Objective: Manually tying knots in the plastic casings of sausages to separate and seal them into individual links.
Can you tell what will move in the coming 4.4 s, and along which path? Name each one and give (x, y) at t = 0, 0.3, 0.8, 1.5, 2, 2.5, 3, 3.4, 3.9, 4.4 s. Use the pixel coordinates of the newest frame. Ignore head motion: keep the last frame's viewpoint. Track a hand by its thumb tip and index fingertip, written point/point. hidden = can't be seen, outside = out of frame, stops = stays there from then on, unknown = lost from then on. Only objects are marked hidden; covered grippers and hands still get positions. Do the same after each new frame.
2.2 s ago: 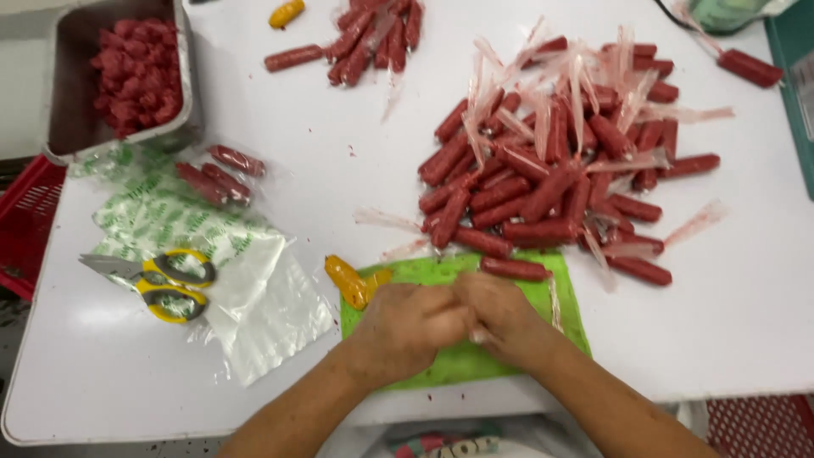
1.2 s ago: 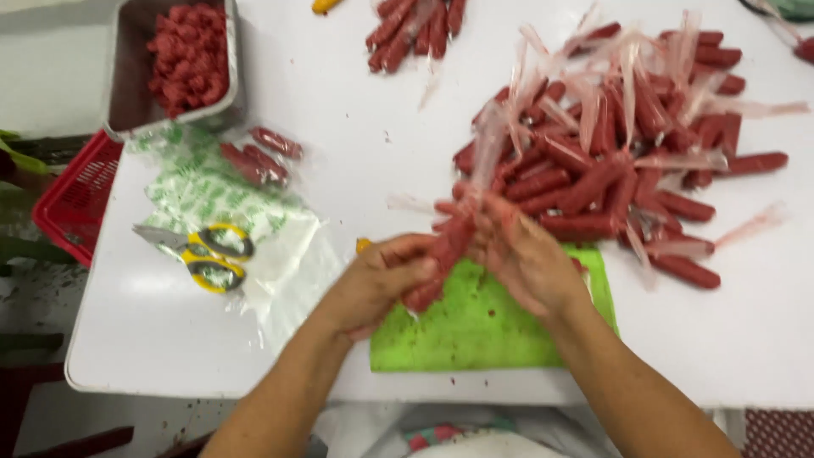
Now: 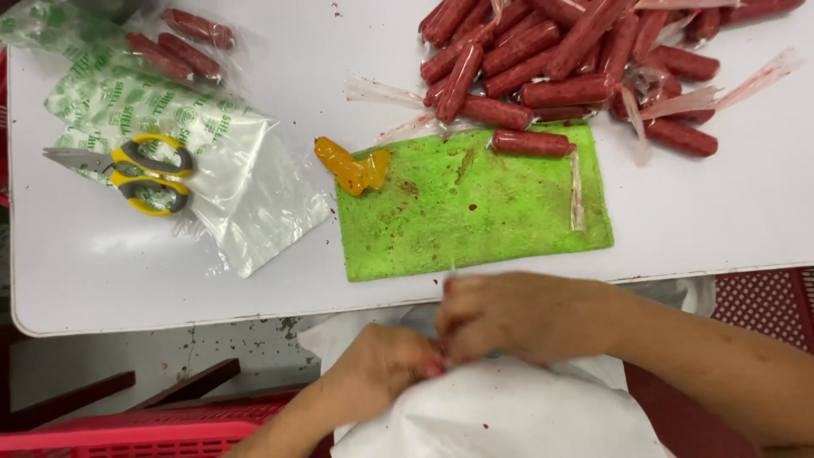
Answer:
red sausage in plastic casing: (435, 360) (423, 310) (413, 246) (431, 199) (513, 47) hidden hidden hidden hidden hidden
red sausage in plastic casing: hidden hidden hidden hidden outside outside (449, 170) (511, 172) (459, 212) (332, 202)
left hand: (438, 369)/(439, 377) (453, 280)/(454, 263) (426, 217)/(419, 218) (443, 199)/(452, 181) (431, 13)/(433, 34) outside (452, 94)/(475, 56) (510, 193)/(502, 178) (489, 223)/(462, 234) (399, 221)/(408, 203)
right hand: (467, 346)/(449, 371) (478, 274)/(461, 264) (454, 233)/(449, 251) (444, 208)/(469, 177) (505, 93)/(487, 107) (517, 92)/(478, 93) (463, 118)/(445, 110) (570, 109)/(581, 46) (514, 182)/(517, 204) (380, 172)/(383, 182)

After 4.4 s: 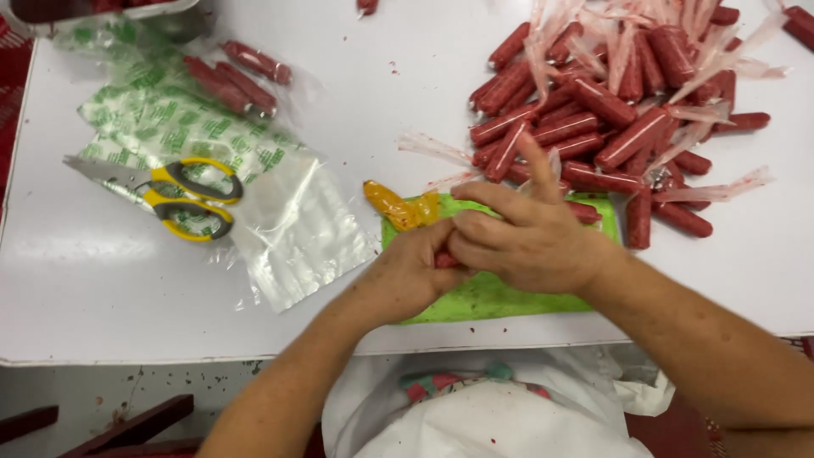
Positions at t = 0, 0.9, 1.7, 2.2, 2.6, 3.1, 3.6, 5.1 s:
red sausage in plastic casing: (448, 258) (167, 207) (421, 314) (484, 367) (525, 217) (523, 273) (517, 262) hidden
left hand: (467, 274)/(474, 258) (262, 220)/(262, 225) (406, 300)/(428, 293) (468, 356)/(473, 363) (505, 263)/(515, 268) (522, 298)/(520, 254) (513, 291)/(520, 265) (426, 24)/(423, 15)
right hand: (475, 231)/(467, 239) outside (488, 254)/(482, 271) (526, 362)/(523, 373) (528, 244)/(525, 252) (524, 248)/(507, 256) (514, 238)/(507, 230) (567, 209)/(535, 193)

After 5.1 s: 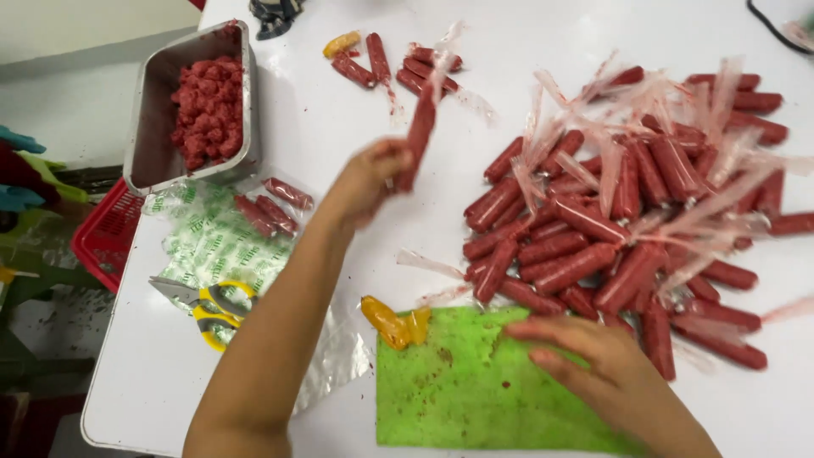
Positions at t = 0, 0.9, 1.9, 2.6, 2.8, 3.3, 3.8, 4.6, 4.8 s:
red sausage in plastic casing: (417, 137) (501, 386) (403, 390) outside (457, 416) (477, 389) (490, 388) (531, 357) (542, 301)
left hand: (411, 166)/(412, 155) (491, 414)/(485, 318) outside/(451, 427) outside (482, 420)/(488, 431) (449, 407)/(444, 403) (493, 452)/(472, 411) (392, 209)/(409, 199) (409, 124)/(439, 98)
right hand: (535, 354)/(509, 329) (499, 366)/(468, 356) (516, 444)/(509, 442) outside (491, 409)/(489, 403) (475, 419)/(468, 415) (479, 408)/(479, 391) (516, 340)/(499, 334) (545, 327)/(558, 283)

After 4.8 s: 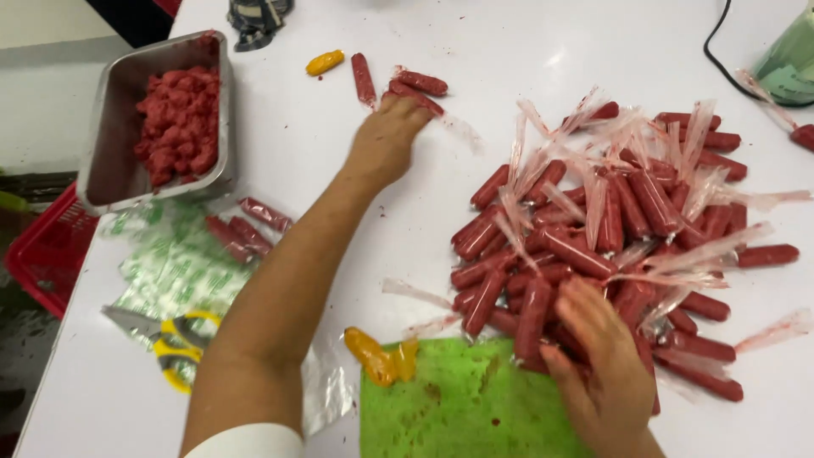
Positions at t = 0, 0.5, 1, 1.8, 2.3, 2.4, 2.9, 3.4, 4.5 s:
red sausage in plastic casing: (532, 321) (455, 329) (455, 329) (455, 329) (455, 329) (455, 329) (455, 329) (455, 329) hidden
red sausage in plastic casing: (417, 98) (441, 209) outside outside (449, 456) (459, 454) outside outside hidden
left hand: (398, 140)/(428, 115) (449, 153)/(448, 167) (470, 380)/(487, 421) outside (490, 451)/outside (481, 451)/outside outside outside/(451, 402) (562, 286)/(581, 240)
right hand: (543, 350)/(555, 305) (548, 293)/(542, 242) (485, 410)/(477, 418) outside (486, 427)/(485, 427) (487, 434)/(482, 432) outside (473, 432)/(498, 399) (649, 284)/(664, 225)

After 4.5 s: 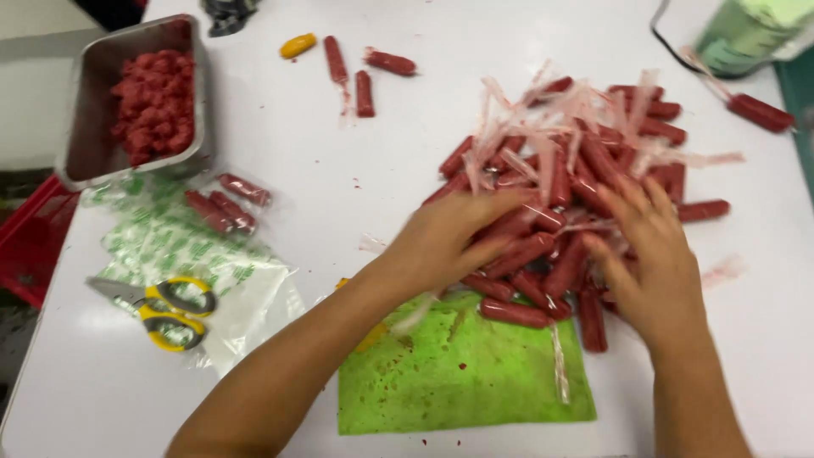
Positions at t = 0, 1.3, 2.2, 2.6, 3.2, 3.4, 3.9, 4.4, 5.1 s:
red sausage in plastic casing: (364, 94) (474, 332) outside outside (424, 380) (432, 427) (426, 383) (415, 373) (406, 329)
large heap of wrapped red sausages: (572, 204) (556, 228) stops
left hand: (513, 239)/(529, 197) (483, 341)/(467, 301) outside/(432, 454) outside (433, 387)/(434, 393) (419, 386)/(413, 381) (448, 394)/(404, 345) (431, 332)/(443, 331) (412, 277)/(412, 269)
right hand: (588, 233)/(601, 181) (515, 301)/(486, 265) (480, 408)/(477, 424) outside (440, 380)/(438, 375) (447, 405)/(438, 405) (425, 363)/(435, 350) (441, 332)/(425, 329) (420, 325)/(416, 332)

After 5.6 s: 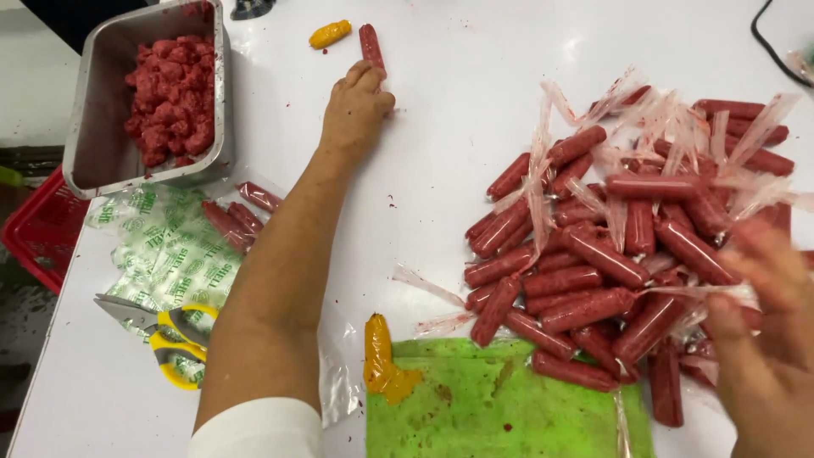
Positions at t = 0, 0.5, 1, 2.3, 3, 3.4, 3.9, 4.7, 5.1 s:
red sausage in plastic casing: (371, 51) (472, 407) outside outside outside (514, 429) (560, 432) (537, 438) outside
yellow pricking tool: (376, 351) (376, 351) (376, 351) (376, 351) (376, 351) (413, 343) (491, 381) (449, 436) (457, 441)
left hand: (387, 111)/(390, 96) (487, 249)/(495, 263) (541, 397)/(547, 408) outside (409, 360)/(410, 357) (416, 364)/(404, 335) (485, 400)/(480, 373) (457, 450)/(449, 411) outside/(454, 416)
right hand: (714, 286)/(734, 240) (476, 289)/(457, 277) (507, 410)/(486, 401) outside/(480, 448) (495, 434)/(490, 434) (514, 344)/(520, 338) (514, 350)/(519, 346) (546, 353)/(548, 326) (537, 363)/(542, 337)

